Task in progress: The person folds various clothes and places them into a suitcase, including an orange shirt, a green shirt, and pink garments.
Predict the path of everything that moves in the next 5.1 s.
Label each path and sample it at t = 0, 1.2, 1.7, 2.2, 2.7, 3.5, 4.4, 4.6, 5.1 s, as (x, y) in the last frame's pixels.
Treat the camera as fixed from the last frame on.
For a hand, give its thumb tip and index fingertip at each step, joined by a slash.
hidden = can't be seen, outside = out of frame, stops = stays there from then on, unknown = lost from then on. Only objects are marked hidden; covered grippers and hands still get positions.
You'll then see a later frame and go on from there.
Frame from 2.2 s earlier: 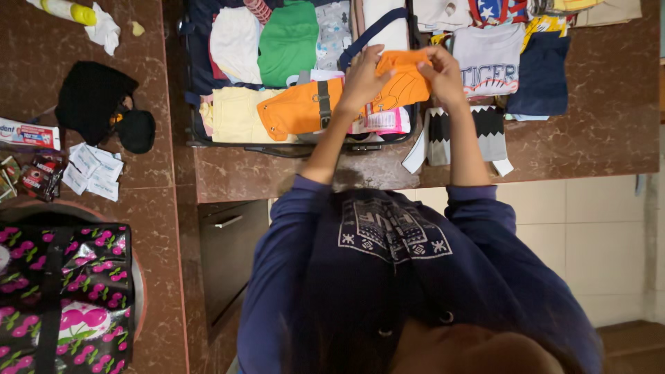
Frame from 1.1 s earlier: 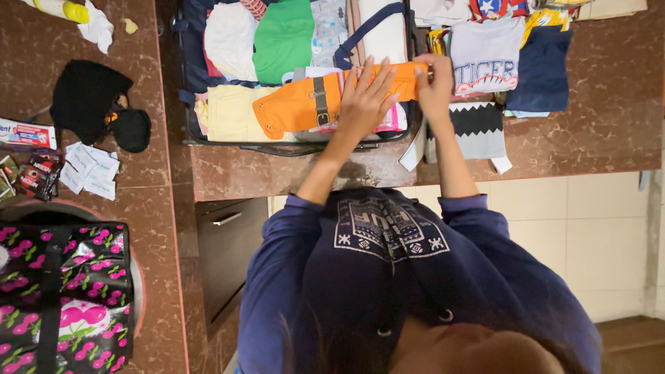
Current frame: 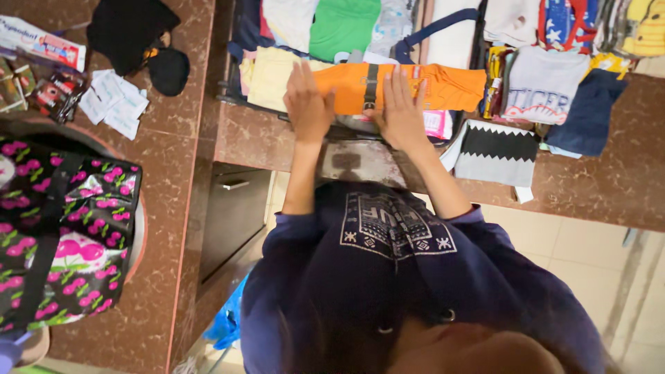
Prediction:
orange garment with striped hem: (393, 88) (386, 91) (383, 93) (383, 95) (396, 82) (437, 90) (443, 90) stops
left hand: (336, 88)/(303, 62) (307, 102)/(294, 66) (276, 100)/(276, 75) (290, 103)/(291, 77) (366, 92)/(356, 64) (404, 115)/(430, 84) (442, 83)/(447, 60) (442, 89)/(444, 62) (440, 92)/(438, 79)
right hand: (369, 112)/(390, 75) (340, 108)/(333, 72) (331, 105)/(322, 85) (322, 111)/(316, 81) (399, 90)/(411, 59) (465, 98)/(487, 85) (458, 98)/(503, 77) (454, 96)/(487, 74) (466, 94)/(490, 77)

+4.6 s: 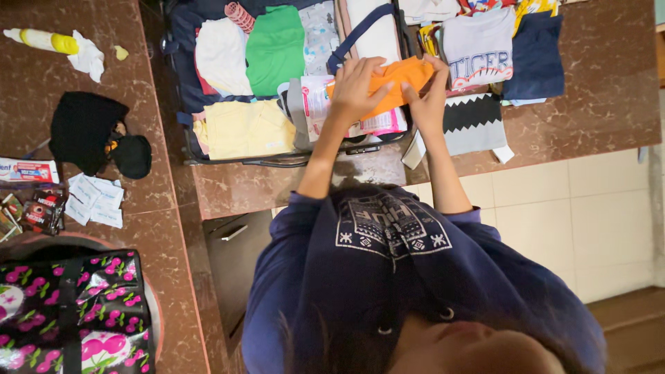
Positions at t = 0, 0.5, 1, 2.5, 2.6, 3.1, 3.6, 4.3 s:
orange garment with striped hem: (390, 84) (392, 84) (393, 84) (384, 87) (382, 88) (399, 68) (385, 39) outside
left hand: (388, 86)/(381, 61) (388, 88)/(382, 77) (384, 78)/(380, 70) (393, 110)/(386, 63) (394, 110)/(389, 63) (393, 83)/(394, 49) (385, 23)/(387, 7) outside
right hand: (405, 87)/(427, 58) (413, 82)/(429, 60) (415, 79)/(436, 58) (408, 90)/(431, 71) (406, 89)/(428, 71) (414, 77)/(423, 55) (421, 78)/(437, 45) outside

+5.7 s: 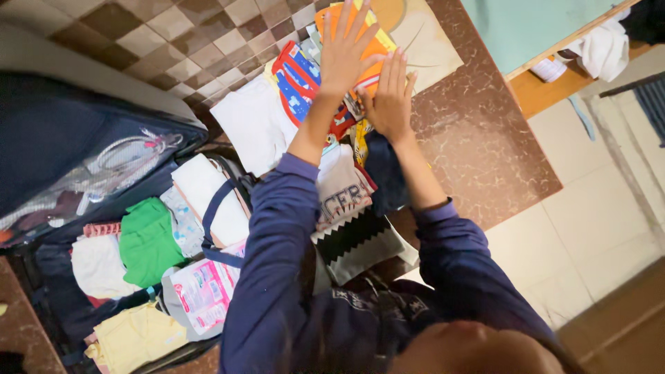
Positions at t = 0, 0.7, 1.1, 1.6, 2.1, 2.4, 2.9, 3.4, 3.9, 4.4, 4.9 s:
green garment: (149, 241) (149, 241) (149, 241) (149, 241) (149, 241) (179, 230) (177, 237) (172, 240) (174, 268) (196, 259) (204, 255)
left hand: (381, 57)/(377, 22) (360, 89)/(336, 58) (350, 154)/(326, 124) (259, 227)/(231, 210) (206, 265)/(182, 261) (190, 264)/(176, 272) (171, 263)/(168, 272) (146, 275)/(180, 263) (146, 286)/(154, 269) (161, 277)/(180, 255) (170, 273)/(171, 252)
right hand: (359, 87)/(390, 57) (380, 106)/(398, 78) (354, 154)/(357, 127) (259, 226)/(243, 208) (202, 272)/(185, 257) (196, 266)/(182, 249) (192, 279)/(175, 246) (184, 260)/(162, 247) (188, 273)/(154, 287) (197, 312)/(162, 272) (177, 272)/(173, 250)

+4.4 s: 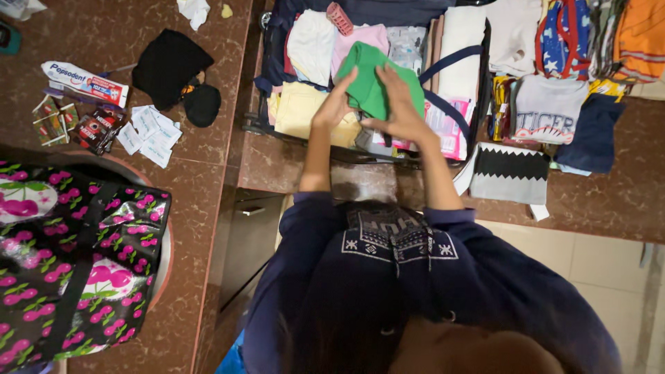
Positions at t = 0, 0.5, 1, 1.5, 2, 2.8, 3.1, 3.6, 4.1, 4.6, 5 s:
green garment: (380, 85) (383, 89) (393, 90) (424, 78) (417, 96) (417, 98) (415, 101) (452, 103) (452, 95) (456, 91) (458, 92)
left hand: (352, 71)/(366, 70) (358, 76)/(357, 61) (355, 80)/(365, 76) (376, 91)/(368, 57) (353, 114)/(352, 89) (335, 116)/(341, 107) (337, 106)/(337, 100) (409, 100)/(411, 82) (441, 123)/(445, 92) (438, 129)/(452, 97) (449, 133)/(461, 96)
right hand: (363, 124)/(380, 67) (388, 79)/(392, 58) (358, 111)/(388, 61) (463, 69)/(467, 58) (471, 106)/(500, 83) (481, 109)/(501, 84) (461, 114)/(474, 80) (382, 132)/(417, 92) (459, 115)/(465, 107) (473, 104)/(515, 100) (475, 102)/(494, 93)

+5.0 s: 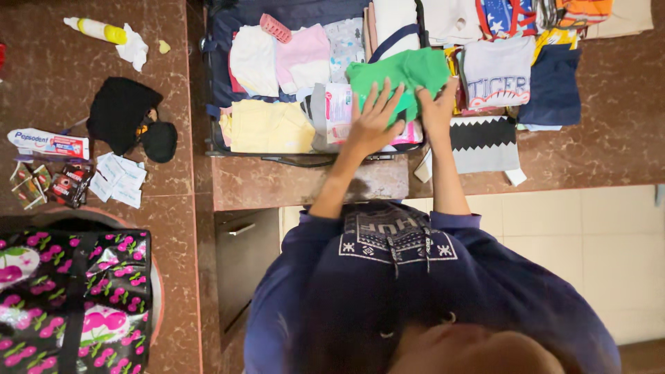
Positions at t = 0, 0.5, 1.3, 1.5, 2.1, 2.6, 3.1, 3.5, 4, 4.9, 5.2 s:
green garment: (399, 81) (404, 85) (567, 97) (571, 91) (548, 98) (551, 91) (562, 70) (576, 66) stops
bunch of pink and white sachets: (372, 116) (372, 116) (372, 116) (372, 116) (372, 116) (372, 116) (372, 116) (372, 116) (372, 116) (388, 96) (391, 92)
left hand: (400, 124)/(400, 86) (381, 87)/(381, 68) (544, 94)/(542, 55) (554, 81)/(562, 36) (528, 116)/(556, 70) (514, 131)/(565, 66) (538, 109)/(565, 56) (555, 84)/(561, 42) (470, 66)/(455, 33) (369, 87)/(345, 82) (373, 76)/(374, 84)
right hand: (420, 87)/(437, 74) (424, 94)/(459, 52) (587, 119)/(608, 89) (585, 109)/(604, 82) (542, 110)/(575, 88) (560, 99)/(583, 81) (564, 86)/(593, 71) (562, 76)/(590, 63) (470, 69)/(491, 38) (381, 98)/(381, 77) (404, 84)/(405, 63)

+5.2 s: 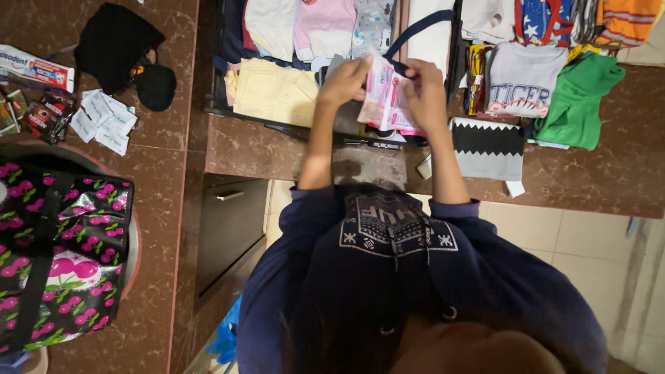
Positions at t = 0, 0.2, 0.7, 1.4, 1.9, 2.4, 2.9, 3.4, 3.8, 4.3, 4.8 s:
bunch of pink and white sachets: (391, 98) (402, 102) (409, 95) (416, 93) (402, 99) (369, 97) (339, 101) (316, 90) (274, 83) (161, 105) (6, 138)
left hand: (372, 66)/(371, 75) (381, 91)/(391, 72) (407, 95)/(386, 78) (409, 93)/(396, 84) (398, 96)/(397, 70) (367, 109)/(365, 80) (344, 102)/(331, 63) (331, 88)/(293, 43) (314, 119)/(269, 52) (226, 121)/(171, 75) (115, 134)/(20, 108)
right hand: (403, 83)/(409, 61) (421, 87)/(418, 78) (433, 84)/(436, 77) (417, 92)/(441, 82) (414, 84)/(420, 76) (374, 120)/(381, 74) (350, 120)/(356, 75) (334, 77)/(359, 39) (307, 94)/(304, 35) (225, 133)/(203, 56) (114, 155)/(60, 82)

